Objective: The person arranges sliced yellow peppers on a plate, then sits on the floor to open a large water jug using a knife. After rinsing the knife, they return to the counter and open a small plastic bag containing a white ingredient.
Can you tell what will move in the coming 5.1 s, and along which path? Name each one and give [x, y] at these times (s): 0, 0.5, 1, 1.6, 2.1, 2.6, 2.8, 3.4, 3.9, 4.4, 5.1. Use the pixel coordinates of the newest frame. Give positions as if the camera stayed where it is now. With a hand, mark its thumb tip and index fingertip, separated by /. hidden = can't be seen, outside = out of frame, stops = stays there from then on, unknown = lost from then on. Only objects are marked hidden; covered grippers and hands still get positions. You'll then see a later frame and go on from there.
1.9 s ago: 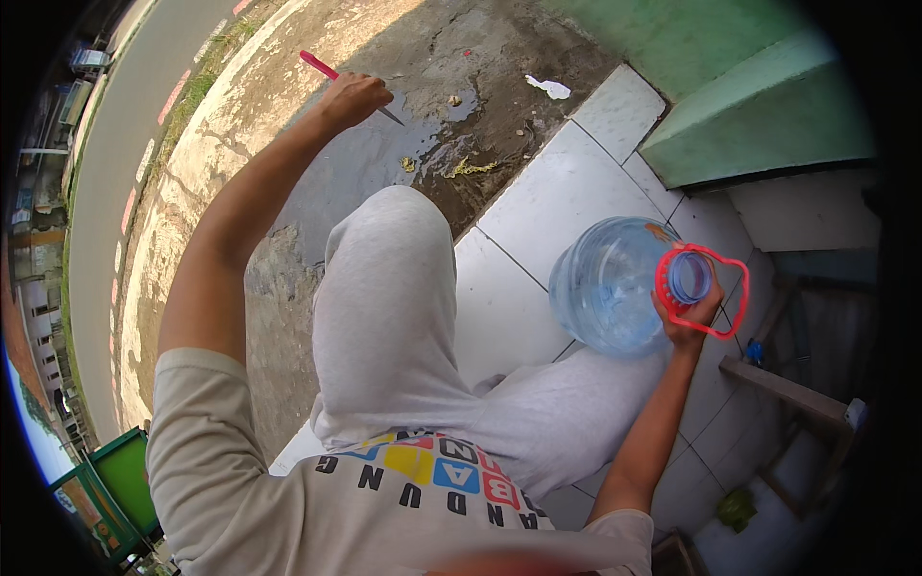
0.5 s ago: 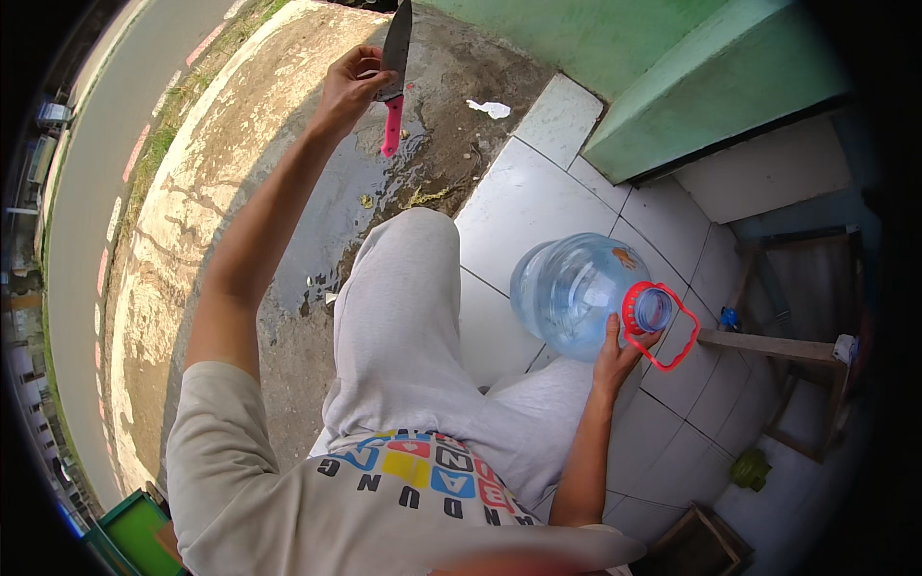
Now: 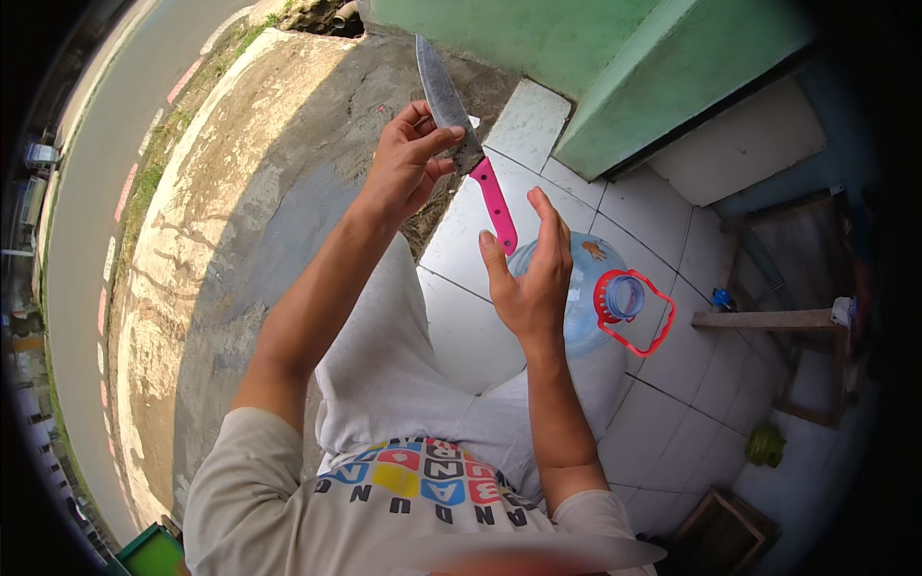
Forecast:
kitchen knife with pink handle: [467, 148] [403, 153] [466, 157] [728, 238] [823, 448] [841, 382] [830, 371] [838, 358] hidden hidden hidden
large clear blue water jug with red handle: [579, 291] [579, 291] [579, 291] [579, 291] [579, 291] [579, 291] [579, 291] [579, 291] [579, 291] [579, 291] [504, 258]
left hand: [458, 128]/[448, 108] [362, 107]/[354, 97] [275, 171]/[280, 138] [383, 142]/[381, 74] [652, 85]/[649, 7] [866, 264]/[861, 211] [877, 305]/[876, 252] [873, 309]/[871, 249] [542, 269]/[512, 266] [419, 261]/[414, 225] [370, 173]/[399, 168]
right hand: [481, 242]/[529, 201] [426, 167]/[436, 192] [473, 199]/[454, 208] [683, 307]/[653, 305] [807, 486]/[783, 479] [828, 383]/[820, 388] [823, 362]/[809, 369] [828, 359]/[833, 358] [712, 449]/[726, 418] [564, 350]/[611, 294] [473, 235]/[482, 202]

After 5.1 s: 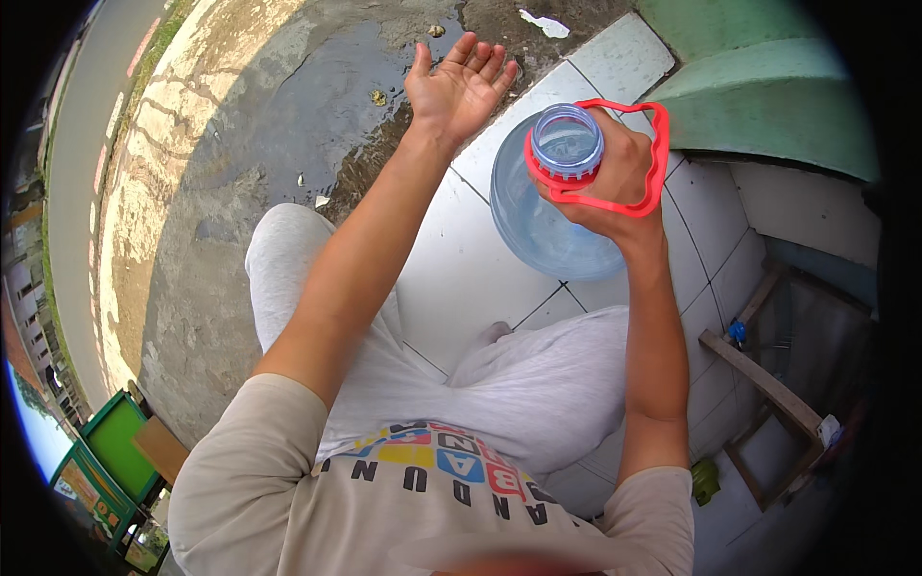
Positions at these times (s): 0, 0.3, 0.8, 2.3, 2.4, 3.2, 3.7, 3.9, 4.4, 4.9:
large clear blue water jug with red handle: [562, 202] [527, 179] [503, 178] [524, 183] [522, 177] [604, 206] [596, 205] [595, 214] [598, 221] [589, 228]
left hand: [423, 43]/[466, 46] [339, 56]/[378, 59] [295, 113]/[321, 81] [361, 62]/[365, 51] [366, 57]/[371, 45] [375, 88]/[363, 75] [500, 148]/[521, 76] [593, 209]/[636, 132] [575, 259]/[604, 173] [642, 230]/[619, 203]
right hand: [543, 165]/[569, 128] [440, 141]/[470, 117] [381, 156]/[401, 132] [406, 139]/[437, 98] [412, 133]/[441, 92] [628, 165]/[655, 133] [597, 164]/[636, 130] [604, 176]/[653, 142] [580, 248]/[626, 188] [576, 274]/[653, 198]

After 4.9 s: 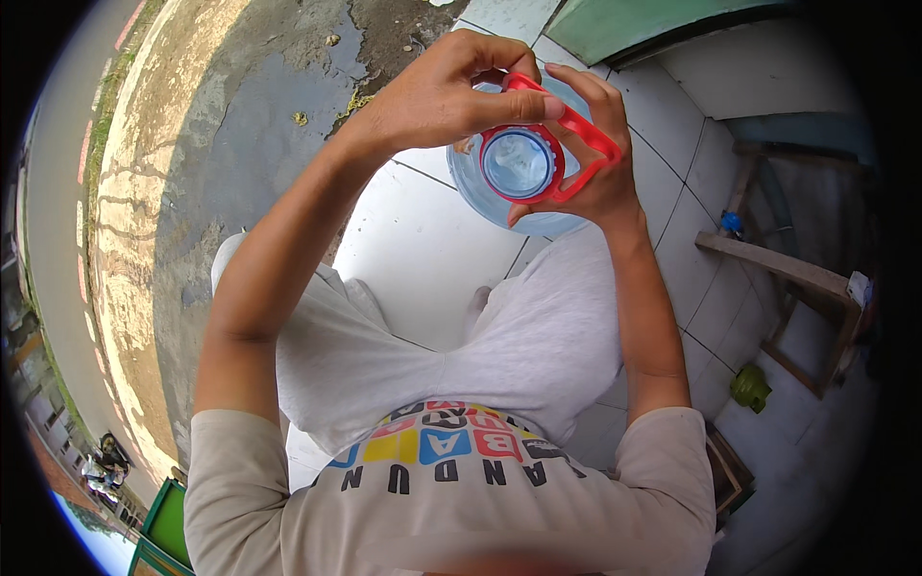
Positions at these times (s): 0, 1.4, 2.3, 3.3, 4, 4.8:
large clear blue water jug with red handle: [521, 158] [350, 288] [299, 328] [309, 272] [301, 269] [334, 261]
left hand: [543, 122]/[516, 110] [410, 371]/[335, 349] [342, 377]/[293, 351] [252, 227]/[228, 209] [238, 205]/[232, 205] [264, 178]/[262, 181]
right hand: [510, 200]/[550, 92] [370, 355]/[343, 314] [325, 379]/[293, 339] [272, 171]/[270, 177] [186, 137]/[193, 193] [235, 185]/[249, 183]

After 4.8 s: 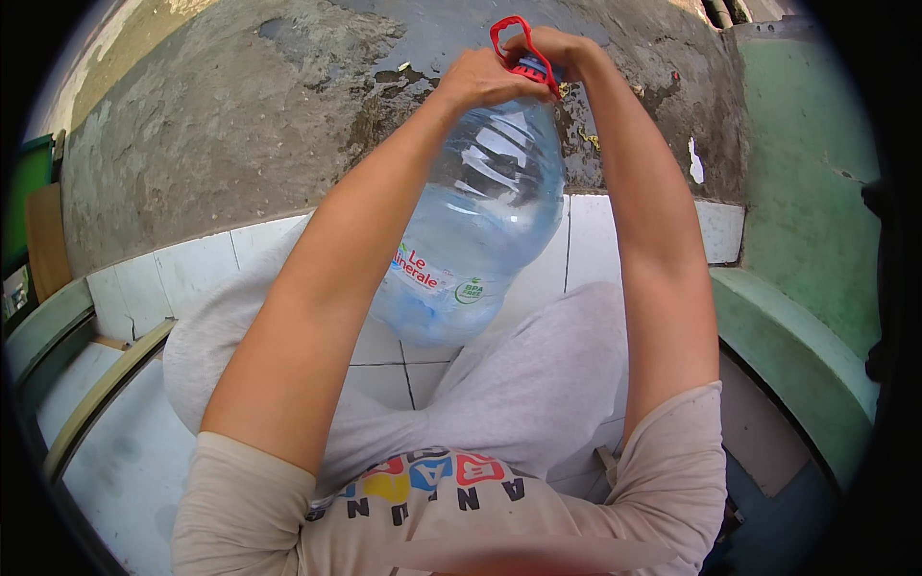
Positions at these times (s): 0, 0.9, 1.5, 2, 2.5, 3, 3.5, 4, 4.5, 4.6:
large clear blue water jug with red handle: [473, 216] [469, 227] [466, 222] [463, 224] [460, 242] [456, 315] [430, 377] [443, 297] [443, 247] [444, 241]
left hand: [549, 104]/[517, 86] [529, 109]/[500, 98] [519, 100]/[488, 95] [508, 93]/[481, 100] [531, 75]/[545, 62] [502, 166]/[524, 163] [474, 252]/[483, 253] [467, 174]/[488, 157] [444, 133]/[482, 113] [450, 132]/[481, 112]
right hand: [500, 51]/[503, 67] [498, 78]/[495, 86] [486, 74]/[481, 82] [485, 74]/[480, 81] [504, 57]/[498, 68] [515, 12]/[510, 40] outside/[478, 16] [426, 62]/[411, 86] [441, 38]/[425, 58] [443, 38]/[425, 58]

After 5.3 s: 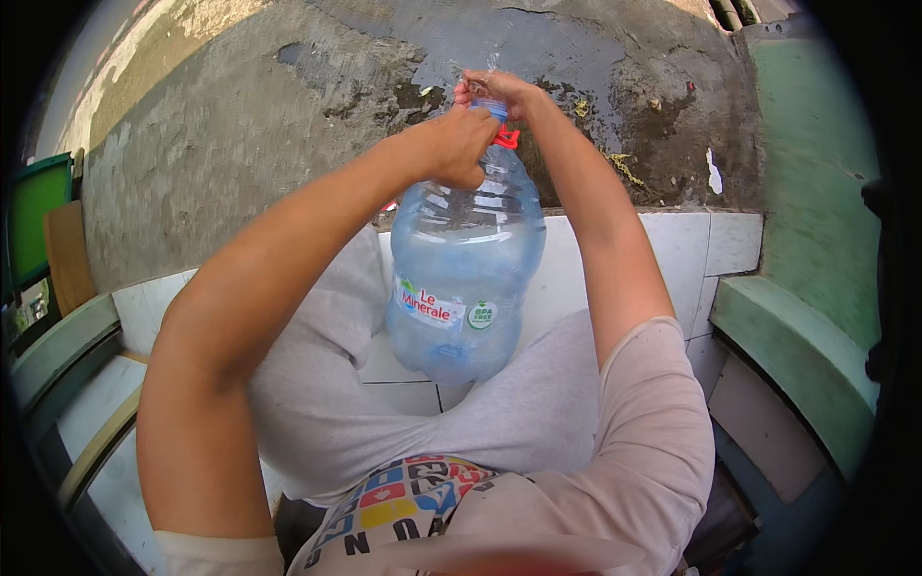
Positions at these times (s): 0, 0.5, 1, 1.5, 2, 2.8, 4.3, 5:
large clear blue water jug with red handle: [465, 259] [466, 265] [458, 308] [449, 363] [467, 365] [473, 426] outside outside
left hand: [462, 167]/[482, 140] [468, 172]/[488, 148] [482, 169]/[478, 159] [480, 241]/[474, 230] [492, 272]/[483, 262] [425, 478]/[412, 468] outside outside
right hand: [462, 72]/[455, 92] [477, 44]/[483, 72] [517, 9]/[508, 4] [539, 64]/[527, 33] [586, 52]/[587, 8] [583, 479]/[618, 446] outside outside

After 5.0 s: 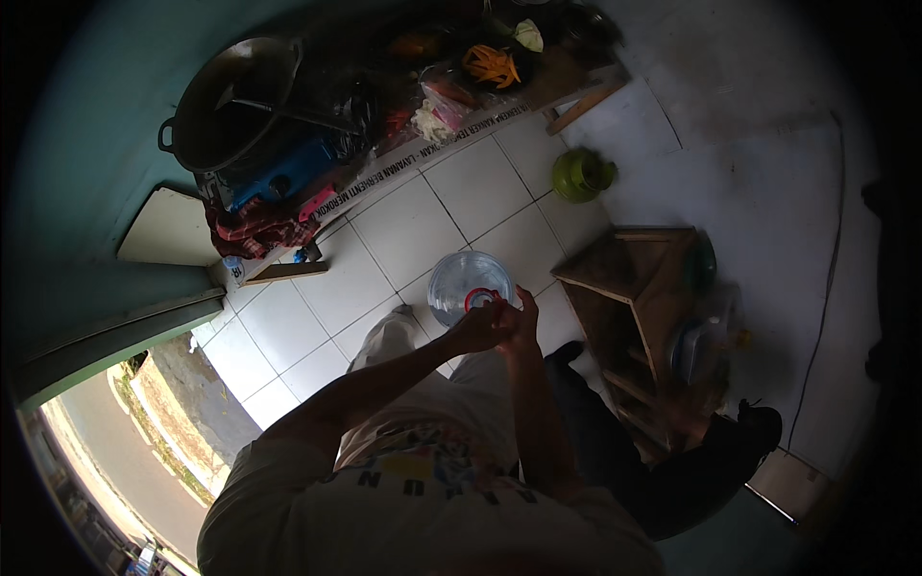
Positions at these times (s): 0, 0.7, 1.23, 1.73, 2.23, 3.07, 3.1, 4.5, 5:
kitchen knife with pink handle: [333, 193] [333, 193] [333, 193] [333, 193] [333, 193] [333, 193] [333, 193] [474, 53] [556, 49]
large clear blue water jug with red handle: [470, 288] [551, 231] [586, 220] [589, 221] [587, 222] hidden hidden hidden hidden
left hand: [509, 334]/[505, 305] [571, 264]/[565, 254] [598, 261]/[597, 249] [489, 274]/[490, 267] [425, 245]/[425, 247] [351, 235]/[329, 221] [346, 239]/[324, 223] [486, 90]/[481, 85] [510, 98]/[503, 90]
right hand: [520, 288]/[493, 295] [566, 234]/[555, 245] [601, 226]/[599, 236] [599, 244]/[598, 247] [602, 253]/[608, 249] [511, 102]/[504, 92] [512, 100]/[505, 91] [493, 86]/[479, 109] [542, 71]/[531, 79]

